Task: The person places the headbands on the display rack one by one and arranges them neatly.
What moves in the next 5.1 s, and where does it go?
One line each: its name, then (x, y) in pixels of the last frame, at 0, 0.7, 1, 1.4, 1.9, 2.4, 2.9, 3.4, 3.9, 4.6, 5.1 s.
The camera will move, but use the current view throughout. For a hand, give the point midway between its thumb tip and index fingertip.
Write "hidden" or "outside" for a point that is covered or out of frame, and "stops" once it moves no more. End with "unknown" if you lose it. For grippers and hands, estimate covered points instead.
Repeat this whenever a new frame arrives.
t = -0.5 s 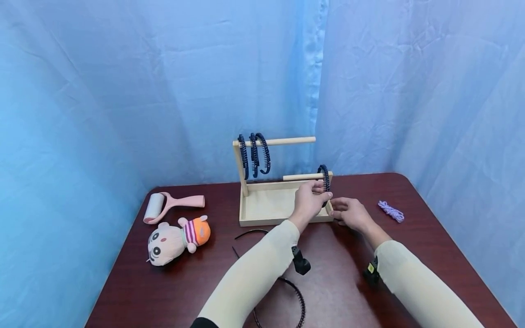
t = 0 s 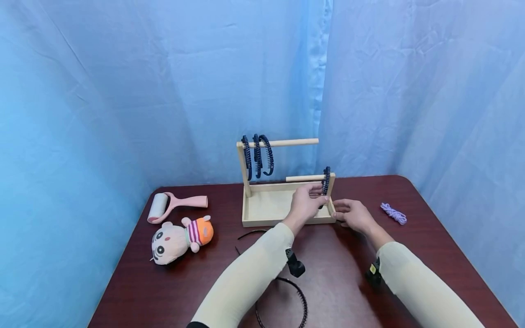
headband with white beads: (252, 239) (252, 239) (252, 239) (252, 239) (266, 257) (258, 257) (256, 258) (245, 252) (246, 255) (252, 253) (244, 249)
left hand: (329, 190) (296, 197) (276, 219) (262, 252) (264, 261) (261, 270) (259, 271) (254, 261) (252, 272) (254, 266) (252, 257)

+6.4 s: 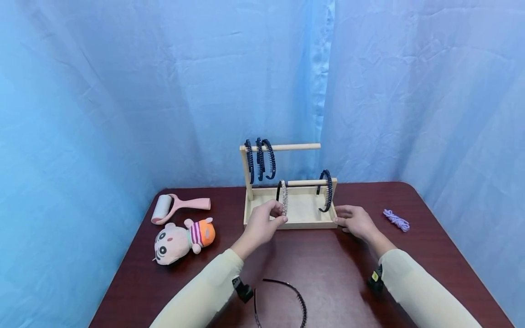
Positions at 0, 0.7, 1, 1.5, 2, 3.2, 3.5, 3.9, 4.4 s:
headband with white beads: (283, 196) (307, 188) (314, 189) (318, 189) stops
left hand: (289, 214) (313, 203) (320, 203) (324, 202) (325, 202) (282, 269) (283, 296) (281, 323) outside

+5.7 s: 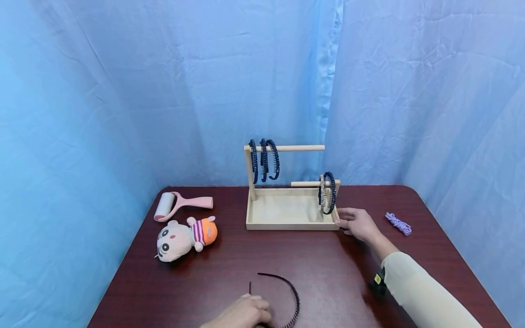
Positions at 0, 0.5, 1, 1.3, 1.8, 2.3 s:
headband with purple beads: (276, 300) (280, 282) (281, 240) (284, 215) (289, 186) (301, 185)
left hand: (271, 327) (279, 306) (284, 263) (291, 234) (295, 200) (307, 195)

